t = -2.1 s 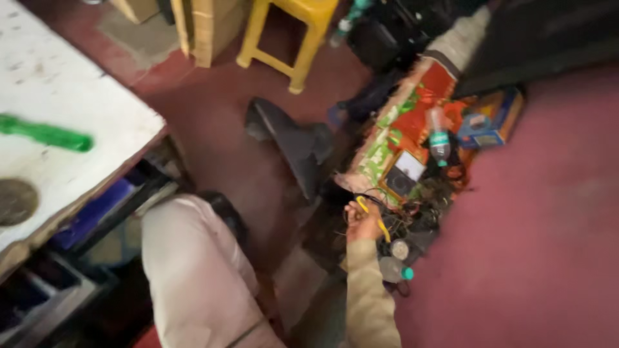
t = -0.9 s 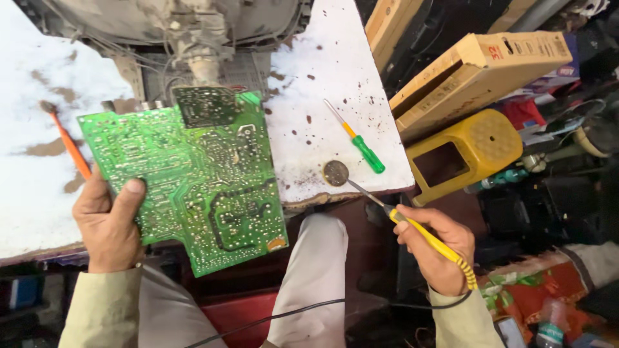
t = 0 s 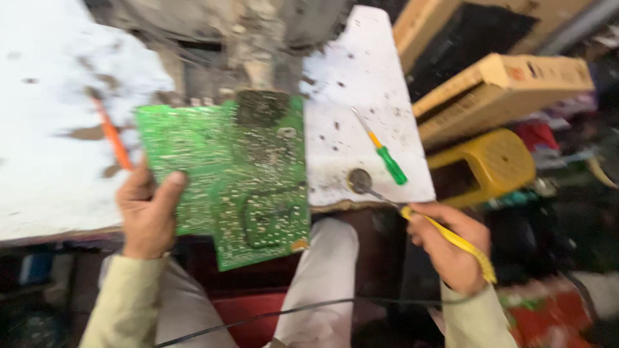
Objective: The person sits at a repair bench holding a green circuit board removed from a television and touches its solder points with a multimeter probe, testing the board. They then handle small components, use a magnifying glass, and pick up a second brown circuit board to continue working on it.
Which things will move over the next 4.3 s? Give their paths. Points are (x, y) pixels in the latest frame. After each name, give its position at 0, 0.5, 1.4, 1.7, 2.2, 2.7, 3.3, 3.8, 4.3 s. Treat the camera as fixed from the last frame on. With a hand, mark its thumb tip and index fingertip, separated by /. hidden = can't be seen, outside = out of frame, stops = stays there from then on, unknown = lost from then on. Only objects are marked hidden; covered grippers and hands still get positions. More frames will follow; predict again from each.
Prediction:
green circuit board: (230, 177) (248, 178) (251, 178) (251, 179) (248, 180) (238, 178) (249, 180) stops
yellow-handled soldering iron: (408, 212) (355, 208) (342, 204) (342, 204) (345, 213) (368, 228) (347, 214) (339, 205) (334, 212)
left hand: (181, 176)/(169, 142) (192, 170)/(174, 132) (195, 171)/(177, 132) (195, 172)/(175, 132) (194, 172)/(177, 133) (185, 174)/(168, 136) (193, 172)/(175, 134) stops
right hand: (424, 222)/(419, 211) (371, 216)/(362, 204) (357, 208)/(349, 198) (358, 209)/(350, 198) (361, 222)/(356, 209) (379, 234)/(372, 225) (364, 220)/(356, 207) (355, 210)/(345, 199) (343, 222)/(341, 207)

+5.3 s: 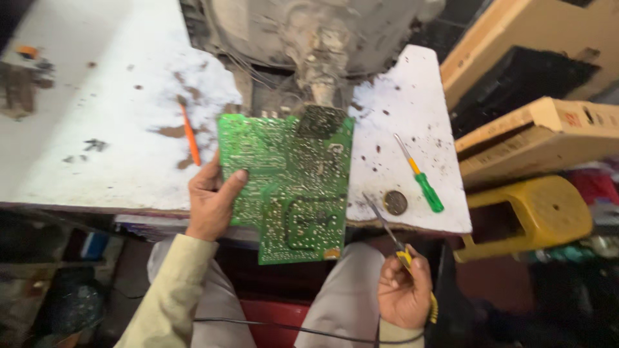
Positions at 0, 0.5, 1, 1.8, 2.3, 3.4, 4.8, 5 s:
yellow-handled soldering iron: (403, 255) (372, 223) (373, 224) (368, 231) (372, 231) (408, 255) (430, 250) (435, 248)
right hand: (417, 263)/(408, 251) (387, 232)/(380, 219) (387, 233)/(381, 219) (378, 241)/(376, 226) (381, 241)/(379, 226) (417, 256)/(405, 250) (439, 253)/(440, 244) (444, 253)/(447, 244)

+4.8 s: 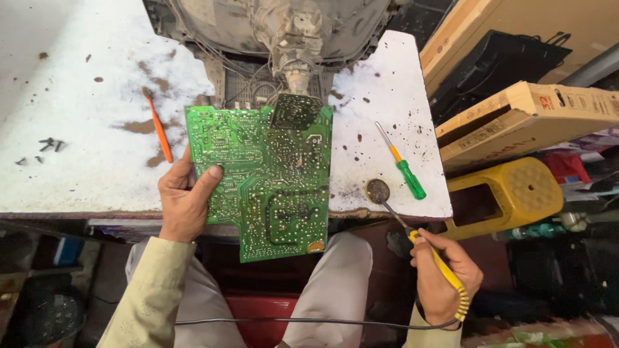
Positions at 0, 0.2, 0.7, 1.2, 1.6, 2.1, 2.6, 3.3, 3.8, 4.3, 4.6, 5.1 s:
yellow-handled soldering iron: (414, 237) (418, 234) (356, 214) (355, 214) (363, 230) (372, 232) (353, 218) (354, 221) (350, 221) (378, 238) (385, 240) (354, 217)
right hand: (422, 240)/(423, 230) (427, 239)/(430, 230) (370, 223)/(365, 210) (368, 220)/(363, 207) (378, 240)/(376, 229) (387, 239)/(379, 227) (366, 225)/(363, 212) (367, 228)/(364, 215) (363, 227)/(359, 215) (388, 246)/(381, 236) (398, 244)/(386, 239) (367, 225)/(363, 211)

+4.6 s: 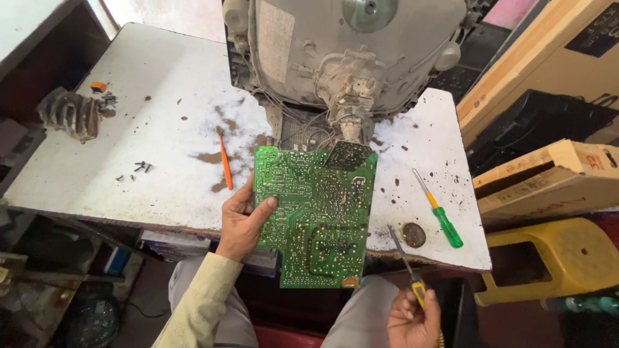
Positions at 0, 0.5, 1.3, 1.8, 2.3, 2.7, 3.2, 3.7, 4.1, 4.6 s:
yellow-handled soldering iron: (418, 287) (388, 258) (384, 259) (415, 275) (404, 273) (390, 255) (389, 255) (380, 262) (413, 289) (390, 257)
right hand: (432, 293)/(419, 286) (401, 268)/(397, 253) (393, 269)/(394, 253) (425, 289)/(421, 276) (417, 285)/(414, 272) (402, 265)/(400, 250) (402, 264)/(398, 250) (388, 275)/(393, 261) (431, 294)/(421, 290) (406, 265)/(400, 253)

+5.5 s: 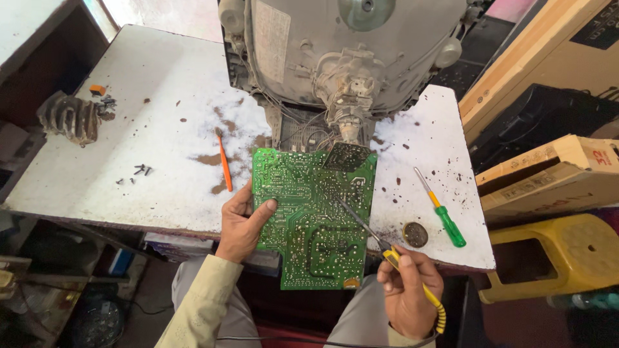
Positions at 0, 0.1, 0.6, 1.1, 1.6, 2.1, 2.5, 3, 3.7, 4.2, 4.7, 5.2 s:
yellow-handled soldering iron: (391, 255) (390, 255) (383, 265) (423, 290) (390, 259) (386, 259) (378, 263) (414, 287) (390, 260) (387, 266) (386, 263) (389, 261)
right hand: (407, 260)/(398, 249) (405, 259)/(397, 249) (393, 277)/(398, 263) (438, 294)/(425, 289) (404, 267)/(398, 255) (403, 265)/(395, 253) (383, 275)/(386, 261) (434, 292)/(422, 290) (403, 270)/(400, 257) (396, 277)/(397, 264) (397, 276)/(396, 262) (404, 269)/(399, 259)

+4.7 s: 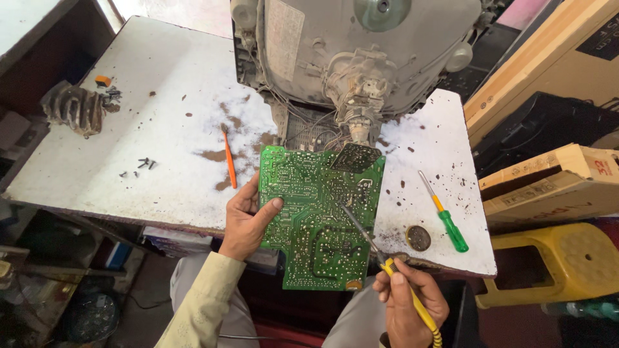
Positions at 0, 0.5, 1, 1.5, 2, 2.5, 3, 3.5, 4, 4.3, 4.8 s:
green circuit board: (320, 217) (320, 216) (320, 216) (318, 216) (311, 214) (307, 214) (307, 214) (320, 217) stops
yellow-handled soldering iron: (388, 266) (391, 263) (383, 268) (432, 297) (432, 308) (461, 299) (457, 297) (430, 294) (394, 269) (392, 267) (381, 275)
right hand: (399, 279)/(398, 265) (405, 272)/(400, 262) (391, 278)/(391, 266) (446, 306)/(433, 298) (446, 313)/(434, 304) (469, 303)/(469, 298) (468, 303)/(467, 295) (450, 300)/(443, 289) (409, 274)/(403, 265) (407, 274)/(402, 264) (386, 286)/(390, 275)

